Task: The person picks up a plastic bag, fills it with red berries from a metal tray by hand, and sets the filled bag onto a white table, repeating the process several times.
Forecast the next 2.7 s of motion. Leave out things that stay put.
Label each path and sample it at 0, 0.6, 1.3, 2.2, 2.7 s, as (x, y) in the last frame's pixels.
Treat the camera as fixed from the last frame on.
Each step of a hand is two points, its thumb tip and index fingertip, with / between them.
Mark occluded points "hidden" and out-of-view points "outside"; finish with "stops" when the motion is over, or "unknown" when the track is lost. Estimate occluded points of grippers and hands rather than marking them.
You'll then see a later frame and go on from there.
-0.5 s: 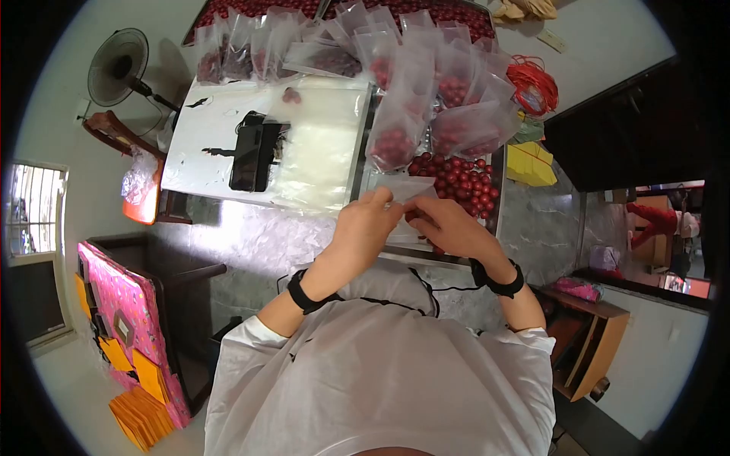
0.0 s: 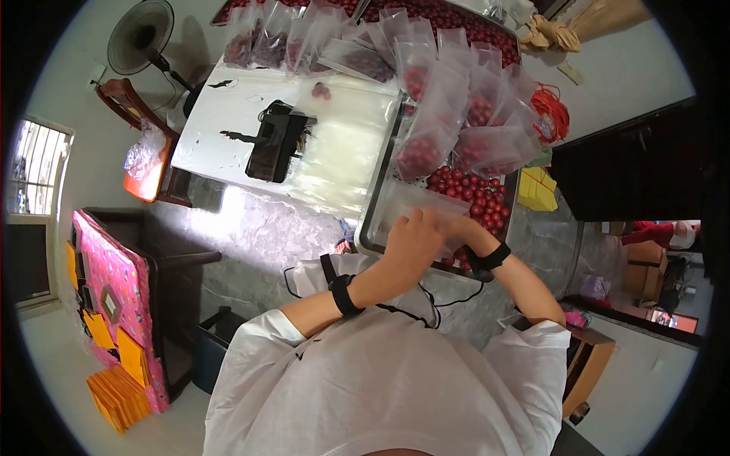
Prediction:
empty clear plastic bag: (415, 205) (418, 209) (416, 204) (426, 204) (433, 203)
left hand: (425, 241)/(435, 228) (427, 245)/(435, 236) (390, 216)/(393, 210) (398, 221)/(400, 216) (410, 221)/(414, 216)

